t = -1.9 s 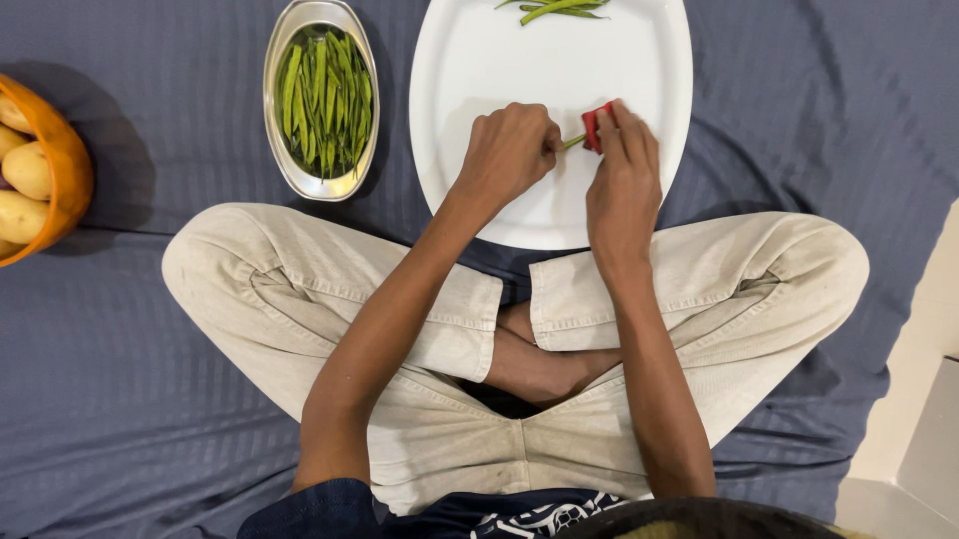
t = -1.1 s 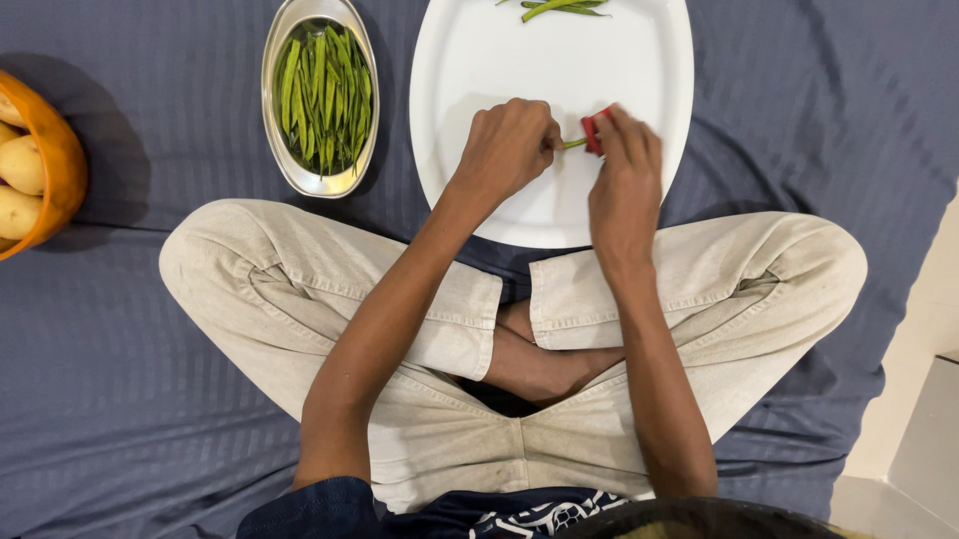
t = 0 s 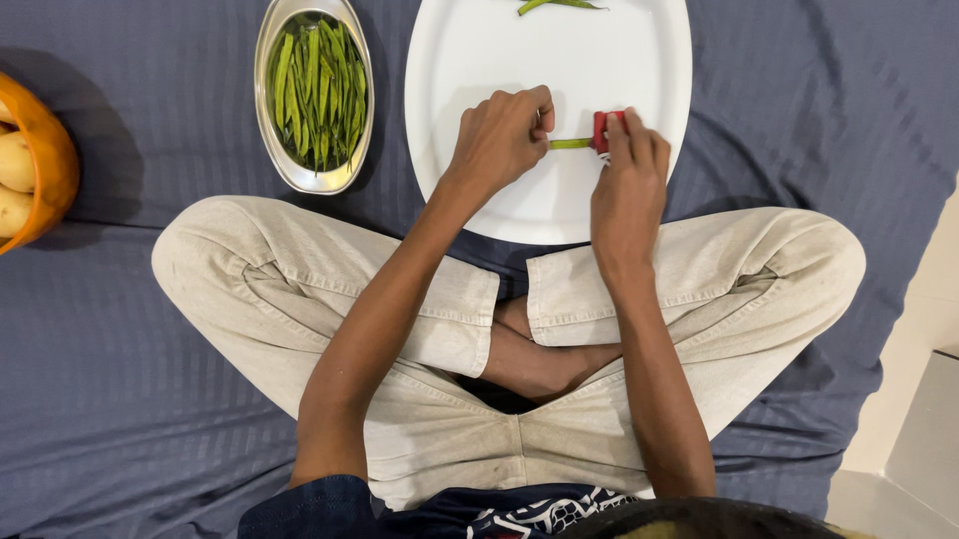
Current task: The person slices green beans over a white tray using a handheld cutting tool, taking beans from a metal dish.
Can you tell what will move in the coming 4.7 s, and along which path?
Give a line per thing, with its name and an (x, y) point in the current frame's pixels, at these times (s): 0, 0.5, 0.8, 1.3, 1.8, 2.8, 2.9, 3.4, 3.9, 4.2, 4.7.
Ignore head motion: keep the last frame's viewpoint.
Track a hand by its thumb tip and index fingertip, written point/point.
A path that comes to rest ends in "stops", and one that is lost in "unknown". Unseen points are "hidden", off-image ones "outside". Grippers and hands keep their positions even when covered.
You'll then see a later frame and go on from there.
small red cutting tool: (608, 129) (609, 125) (558, 142) (562, 144) (593, 132) (610, 127) (617, 125) (591, 131) (570, 132) (617, 126) (608, 129)
long curved green bean: (583, 142) (582, 143) (591, 142) (591, 143) (578, 145) (586, 144) (590, 143) (575, 145) (603, 134) (588, 138) (584, 138)
left hand: (537, 139)/(541, 132) (540, 145)/(537, 131) (539, 141)/(535, 135) (540, 145)/(539, 141) stops
right hand: (616, 159)/(617, 117) (617, 162)/(615, 114) (572, 173)/(558, 131) (582, 174)/(566, 130) (605, 161)/(602, 116) (620, 168)/(619, 117) (622, 165)/(627, 117) (598, 169)/(596, 124) (574, 174)/(573, 128) (608, 159)/(625, 118) (602, 158)/(615, 117)

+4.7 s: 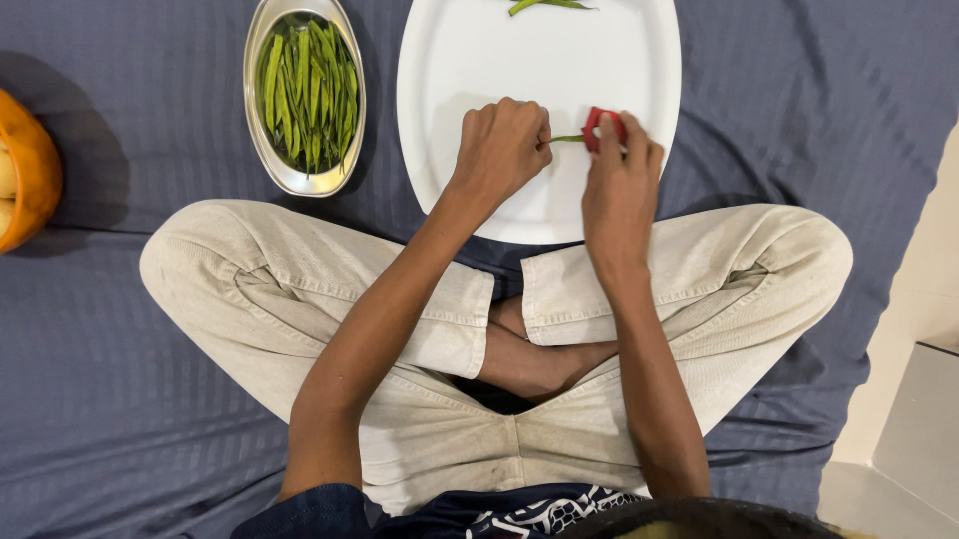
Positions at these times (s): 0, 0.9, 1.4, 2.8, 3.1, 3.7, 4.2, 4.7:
small red cutting tool: (602, 129) (568, 138) (599, 134) (578, 137) (623, 122) (592, 125) (562, 131) (560, 130)
long curved green bean: (578, 138) (596, 138) (577, 140) (596, 133) (582, 107) (572, 130) (592, 122) (589, 122)
right hand: (597, 158)/(610, 117) (570, 167)/(574, 130) (599, 161)/(607, 121) (580, 168)/(580, 129) (616, 155)/(631, 109) (597, 154)/(600, 114) (569, 163)/(565, 124) (563, 162)/(559, 125)

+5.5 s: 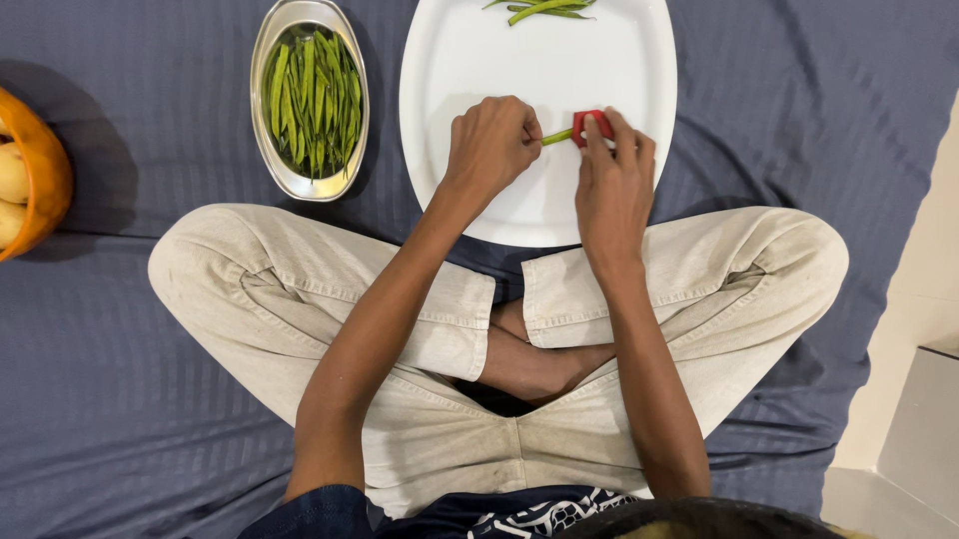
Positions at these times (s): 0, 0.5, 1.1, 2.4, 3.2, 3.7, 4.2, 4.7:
small red cutting tool: (590, 127) (575, 129) (576, 132) (604, 137) (606, 135) (607, 135) (569, 134) (560, 139)
short green bean: hidden hidden hidden hidden hidden (499, 91) (549, 144) (543, 146)
left hand: (533, 145)/(531, 141) (536, 148)/(530, 144) (534, 145)/(527, 149) (325, 41)/(321, 40) (313, 74)/(289, 56) (472, 109)/(473, 104) (528, 147)/(526, 144) (532, 148)/(519, 140)
right hand: (587, 157)/(591, 121) (576, 160)/(573, 123) (575, 161)/(571, 124) (600, 162)/(611, 129) (597, 160)/(611, 129) (604, 158)/(614, 123) (569, 162)/(570, 128) (565, 170)/(563, 134)

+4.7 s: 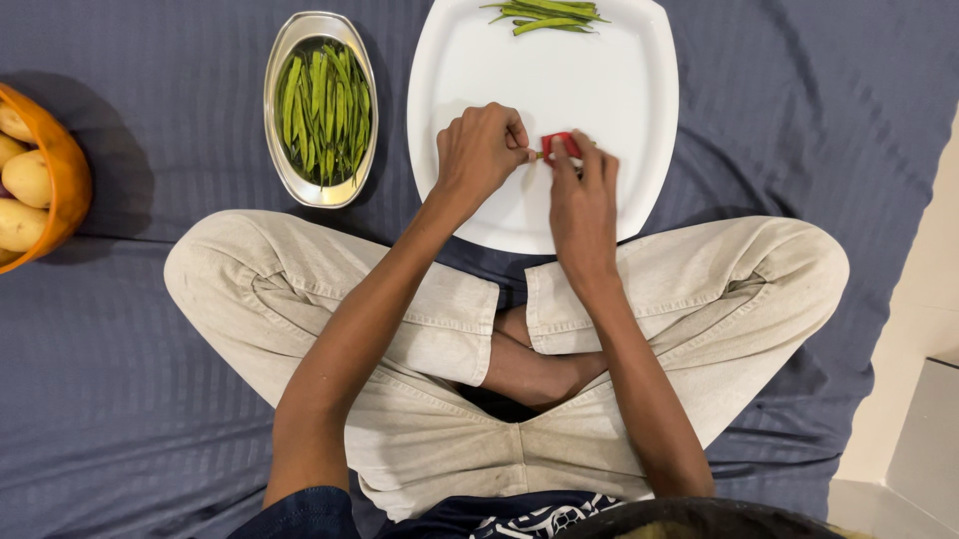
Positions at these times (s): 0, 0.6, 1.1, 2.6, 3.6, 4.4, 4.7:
small red cutting tool: (559, 147) (586, 145) (576, 142) (592, 147) (575, 149) (555, 156) (595, 151)
short green bean: (542, 154) (562, 149) (556, 148) (566, 152) (555, 152) (570, 154) (568, 154)
right hand: (564, 178)/(561, 143) (584, 172)/(586, 140) (583, 177)/(575, 136) (586, 174)/(590, 140) (570, 173)/(571, 146) (542, 180)/(547, 149) (586, 173)/(591, 143)

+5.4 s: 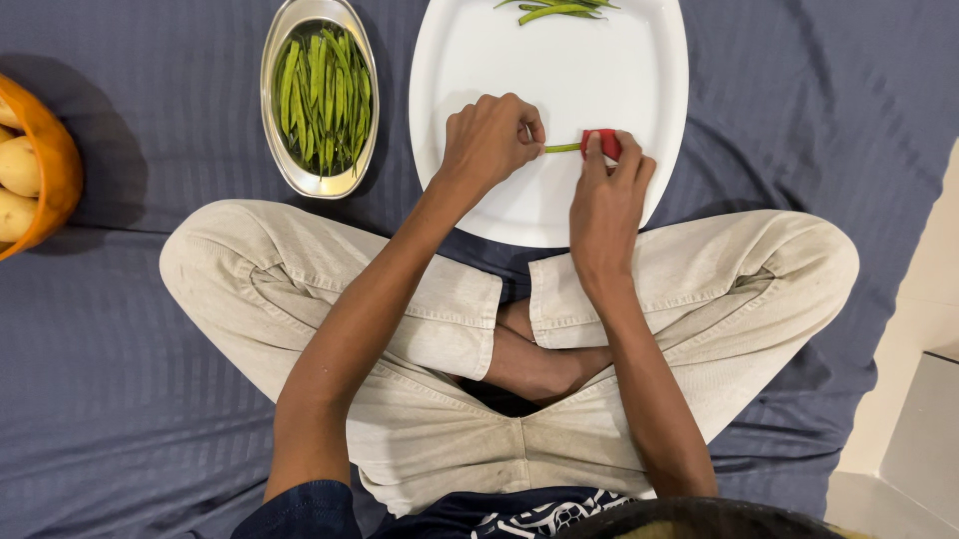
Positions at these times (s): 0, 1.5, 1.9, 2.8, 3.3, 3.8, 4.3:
small red cutting tool: (601, 144) (572, 142) (575, 141) (606, 136) (603, 136) (576, 143) (574, 143)
right hand: (587, 160)/(595, 139) (565, 165)/(568, 137) (571, 162)/(573, 133) (594, 161)/(602, 127) (593, 158)/(601, 124) (574, 174)/(571, 138) (566, 168)/(568, 135)

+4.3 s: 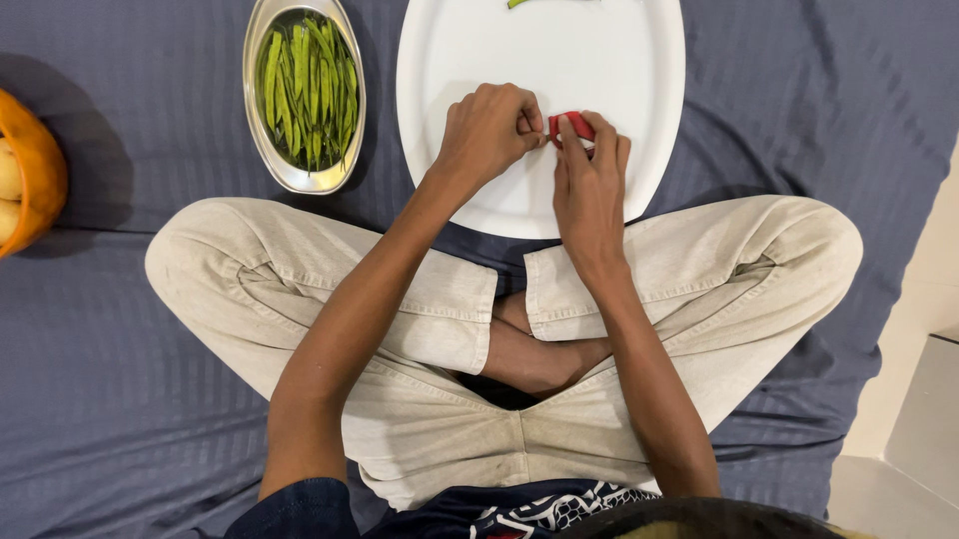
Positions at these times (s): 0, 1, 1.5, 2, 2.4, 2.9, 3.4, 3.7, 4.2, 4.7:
small red cutting tool: (569, 129) (586, 117) (581, 114) (575, 117) (563, 123) (562, 123) (565, 123) (597, 119) (594, 120) (587, 120)
short green bean: (550, 138) (565, 128) (562, 129) (556, 129) (572, 121) (573, 123) (574, 123) (572, 125) stops
right hand: (561, 155)/(563, 120) (586, 141)/(586, 105) (576, 141)/(573, 111) (569, 143)/(569, 115) (561, 153)/(555, 122) (563, 155)/(554, 122) (569, 159)/(556, 123) (595, 147)/(596, 117) (594, 150)/(592, 117) (585, 149)/(583, 118)

